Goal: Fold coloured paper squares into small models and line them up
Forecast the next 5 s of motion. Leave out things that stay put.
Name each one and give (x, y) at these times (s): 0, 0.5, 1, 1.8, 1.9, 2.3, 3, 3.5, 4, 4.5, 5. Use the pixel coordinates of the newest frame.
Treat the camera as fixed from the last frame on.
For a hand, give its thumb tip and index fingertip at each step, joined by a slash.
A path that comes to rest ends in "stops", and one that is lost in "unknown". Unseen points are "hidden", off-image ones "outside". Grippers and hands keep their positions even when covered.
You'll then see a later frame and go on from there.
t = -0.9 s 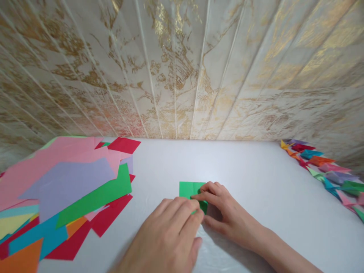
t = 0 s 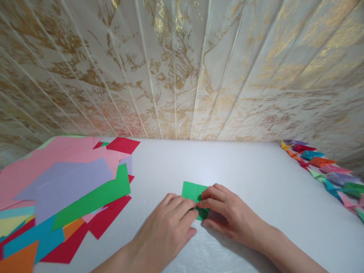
green folded paper model: (195, 198) (194, 197) (191, 197) (193, 197) (193, 198) (196, 197) (187, 200) (186, 201) (187, 202) (186, 204) (186, 205)
left hand: (194, 226)/(199, 220) (196, 221)/(198, 220) (193, 232)/(198, 220) (192, 233)/(198, 222) (192, 233)/(199, 220) (193, 237)/(198, 221) (194, 244)/(198, 222) (191, 230)/(190, 227) (186, 220)/(187, 226) (182, 215)/(182, 222) (183, 214)/(182, 217)
right hand: (204, 219)/(196, 211) (202, 215)/(197, 218) (199, 207)/(201, 213) (200, 208)/(199, 206) (201, 209)/(199, 203) (216, 200)/(209, 195) (208, 216)/(202, 212) (198, 226)/(194, 230) (195, 221)/(197, 230) (197, 218)/(196, 222) (197, 218)/(193, 221)

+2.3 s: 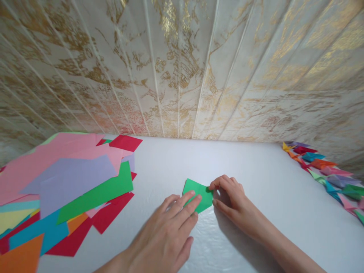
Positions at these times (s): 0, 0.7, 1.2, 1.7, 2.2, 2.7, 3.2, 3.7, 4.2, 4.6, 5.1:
green folded paper model: (197, 195) (188, 198) (188, 198) (189, 199) (188, 202) (188, 202) (189, 202) (187, 204) (190, 202) (193, 204) (194, 204)
left hand: (195, 233)/(200, 219) (196, 241)/(200, 219) (193, 227)/(192, 224) (188, 217)/(189, 223) (184, 212)/(184, 219) (185, 212)/(184, 215) (183, 210)/(185, 214) (163, 216)/(182, 217) (181, 216)/(190, 222) (188, 223)/(194, 225) (187, 228)/(198, 222)
right hand: (218, 198)/(211, 193) (209, 214)/(204, 209) (200, 223)/(196, 227) (197, 218)/(199, 227) (199, 216)/(198, 219) (199, 215)/(195, 218) (197, 223)/(191, 227) (204, 223)/(193, 231) (204, 211)/(196, 216) (202, 208)/(204, 218) (203, 210)/(205, 218)

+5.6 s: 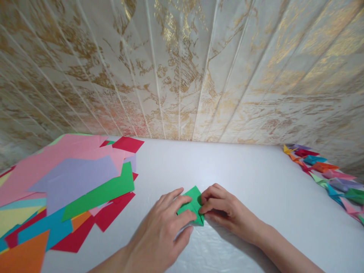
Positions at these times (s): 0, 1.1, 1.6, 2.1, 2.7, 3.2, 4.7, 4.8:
green folded paper model: (193, 205) (193, 209) (193, 207) (195, 206) (194, 205) (187, 208) (203, 226) (202, 226)
left hand: (186, 223)/(197, 224) (191, 233)/(204, 228) (185, 218)/(190, 224) (184, 217)/(193, 216) (177, 225)/(194, 212) (157, 236)/(176, 214) (189, 213)/(190, 220) (189, 214)/(189, 222)
right hand: (206, 212)/(202, 218) (204, 212)/(203, 220) (199, 211)/(201, 223) (199, 214)/(200, 224) (200, 224)/(202, 235) (204, 225)/(193, 229) (201, 214)/(197, 218) (200, 215)/(198, 221)

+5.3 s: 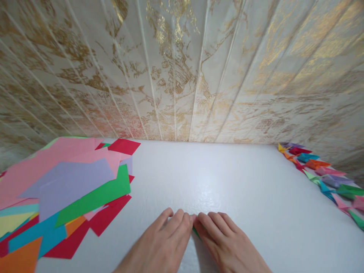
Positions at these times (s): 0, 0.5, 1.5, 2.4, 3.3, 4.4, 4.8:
green folded paper model: (196, 229) (199, 228) (197, 217) (198, 214) stops
left hand: (188, 238)/(193, 222) (188, 248)/(193, 231) (183, 213)/(187, 224) (179, 213)/(182, 219) (176, 235)/(186, 226) (174, 233)/(185, 227) (172, 232)/(186, 225)
right hand: (205, 235)/(193, 222) (218, 237)/(198, 217) (198, 221)/(192, 223) (195, 209)/(193, 214) (195, 209)/(191, 213) (199, 208)/(192, 196) (220, 203)/(203, 190)

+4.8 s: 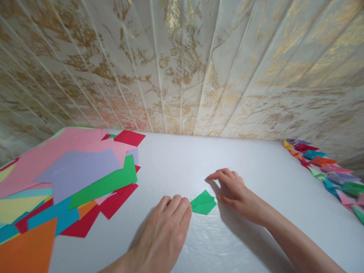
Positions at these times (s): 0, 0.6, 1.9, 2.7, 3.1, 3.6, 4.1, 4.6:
green folded paper model: (204, 203) (202, 210) (194, 216) (197, 214) (202, 218) (191, 216) (192, 218) (186, 190)
left hand: (177, 219)/(190, 213) (185, 203)/(186, 210) (188, 205)/(182, 214) (175, 212)/(186, 209) (163, 214)/(186, 208) (181, 212)/(181, 217) (184, 214)/(180, 227) (172, 203)/(167, 215)
right hand: (223, 194)/(207, 182) (199, 207)/(194, 208) (194, 211)/(194, 219) (207, 234)/(191, 219) (227, 226)/(211, 222) (191, 215)/(188, 217) (186, 217)/(187, 221) (207, 185)/(206, 184)

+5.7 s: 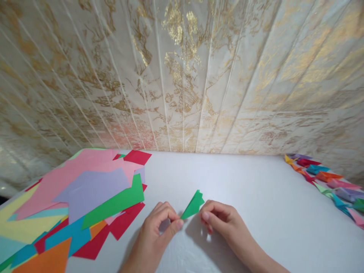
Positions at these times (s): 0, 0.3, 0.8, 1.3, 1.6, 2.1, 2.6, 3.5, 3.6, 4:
green folded paper model: (193, 206) (194, 207) (200, 216) (207, 211) (206, 211) (207, 203) (278, 156) stops
left hand: (181, 219)/(176, 231) (183, 223)/(179, 232) (189, 231)/(189, 227) (205, 217)/(198, 217) (202, 214)/(196, 214) (198, 217)/(194, 202) (199, 225)/(204, 218) (200, 225)/(205, 221) (199, 225)/(204, 220) (190, 233)/(197, 228)
right hand: (203, 209)/(206, 219) (198, 216)/(203, 215) (195, 219)/(198, 228) (203, 214)/(204, 220) (205, 210)/(207, 210) (213, 197)/(213, 200) (279, 146)/(279, 144) (255, 162)/(256, 159) (253, 163)/(254, 159) (198, 215)/(186, 201)

